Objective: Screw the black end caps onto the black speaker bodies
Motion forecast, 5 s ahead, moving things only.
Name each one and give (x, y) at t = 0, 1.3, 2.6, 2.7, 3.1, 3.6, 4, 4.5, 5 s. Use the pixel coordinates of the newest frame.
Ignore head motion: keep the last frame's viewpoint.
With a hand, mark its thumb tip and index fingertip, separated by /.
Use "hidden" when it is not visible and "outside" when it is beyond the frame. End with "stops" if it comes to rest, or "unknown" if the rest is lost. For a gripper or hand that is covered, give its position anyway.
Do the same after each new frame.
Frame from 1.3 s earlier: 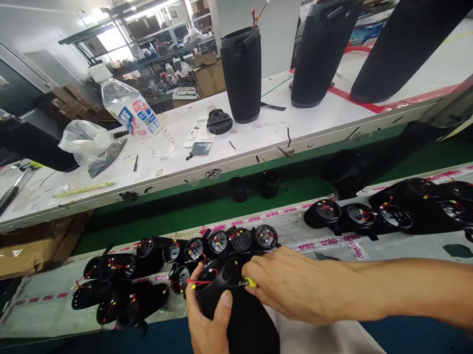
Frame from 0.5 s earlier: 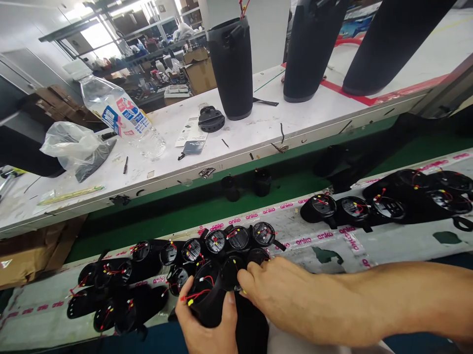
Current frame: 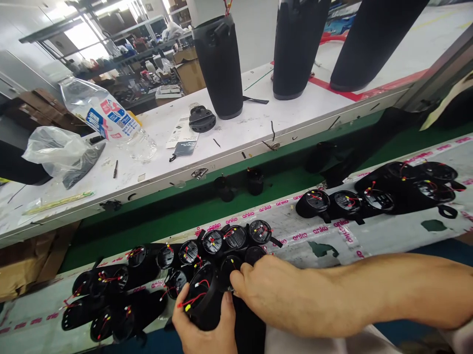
yellow and black utility knife: (236, 291) (240, 289) (257, 282) (258, 282) (252, 274) (250, 279) (249, 282) (246, 277) (247, 281)
black speaker body with wires: (223, 311) (227, 309) (224, 294) (228, 293) (235, 305) (239, 311) (241, 309) (239, 311) (243, 312)
right hand: (258, 298)/(258, 304) (259, 292)/(257, 306) (250, 313)/(225, 273) (247, 308)/(233, 275) (257, 280)/(252, 279) (265, 271)/(261, 277) (270, 270)/(262, 279) (243, 283)/(255, 276) (261, 275)/(259, 283)

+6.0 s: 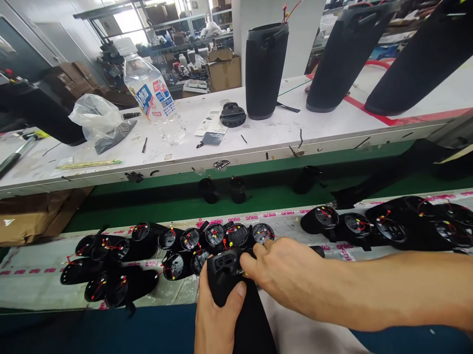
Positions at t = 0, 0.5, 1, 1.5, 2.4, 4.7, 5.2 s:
yellow and black utility knife: (247, 274) (245, 273) hidden hidden (250, 269) (258, 263) (274, 250)
left hand: (235, 277)/(213, 257) (233, 275)/(211, 260) (234, 275)/(211, 259) (236, 275)/(214, 258) (232, 272)/(229, 255) (220, 273)/(228, 250) (227, 278)/(221, 254)
right hand: (273, 275)/(265, 281) (271, 274)/(265, 283) (269, 275)/(263, 281) (261, 269)/(255, 272) (248, 275)/(257, 271) (265, 249)/(262, 255) (284, 265)/(271, 271)

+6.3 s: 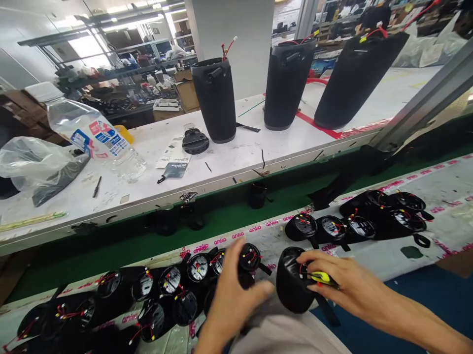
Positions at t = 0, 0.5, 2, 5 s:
yellow and black utility knife: (322, 278) (277, 250) (250, 289) (233, 318)
black speaker body with wires: (296, 281) (270, 240) (265, 258) (265, 258)
black speaker body with wires: (191, 213) hidden (186, 336) outside
left hand: (258, 275)/(240, 238) (196, 211)/(182, 203) (152, 318)/(155, 275) (187, 343)/(198, 298)
right hand: (310, 282)/(306, 281) (281, 253)/(272, 249) (245, 341)/(225, 287) (234, 327)/(232, 324)

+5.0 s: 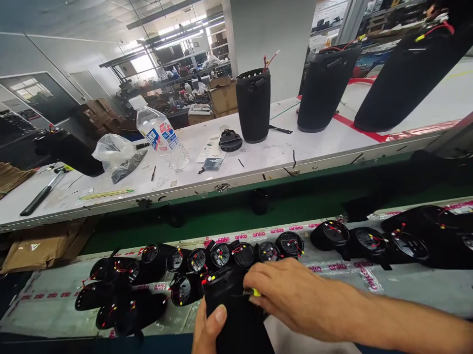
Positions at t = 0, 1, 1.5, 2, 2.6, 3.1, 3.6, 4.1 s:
yellow and black utility knife: (256, 292) (255, 294) (260, 288) (257, 292) (256, 291) (262, 272) (264, 266) (273, 260)
black speaker body with wires: (238, 315) (245, 320) (245, 320) (246, 321) (248, 321) (246, 317) (246, 317) (242, 317)
left hand: (217, 301)/(224, 273) (245, 304)/(219, 269) (226, 308)/(225, 271) (235, 311)/(222, 268) (248, 312)/(226, 267) (220, 307)/(228, 262) (217, 290)/(238, 267) (206, 294)/(235, 275)
right hand: (256, 298)/(255, 296) (269, 289)/(266, 296) (255, 296)/(262, 289) (260, 290)/(266, 289) (280, 285)/(273, 292) (257, 280)/(261, 277) (254, 276)/(258, 285) (258, 276)/(255, 266)

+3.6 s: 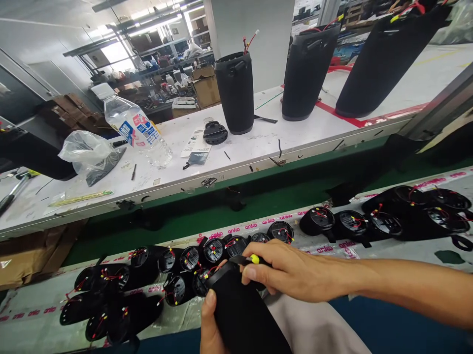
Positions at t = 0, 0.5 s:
yellow and black utility knife: (254, 260) (262, 253)
left hand: (209, 288)/(230, 262) (199, 294)/(227, 271)
right hand: (244, 271)/(249, 279) (247, 271)/(245, 261)

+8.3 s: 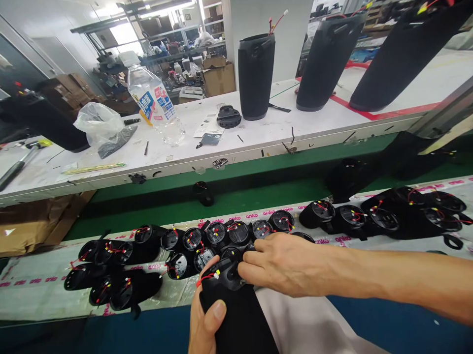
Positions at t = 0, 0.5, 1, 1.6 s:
yellow and black utility knife: (245, 281) (248, 278) (248, 279) (244, 270)
left hand: (217, 295)/(215, 258) (225, 289)/(216, 259) (227, 292)/(216, 259) (216, 282)/(217, 253)
right hand: (254, 273)/(255, 279) (262, 268)/(259, 276) (259, 269)/(255, 274) (244, 272)/(252, 267)

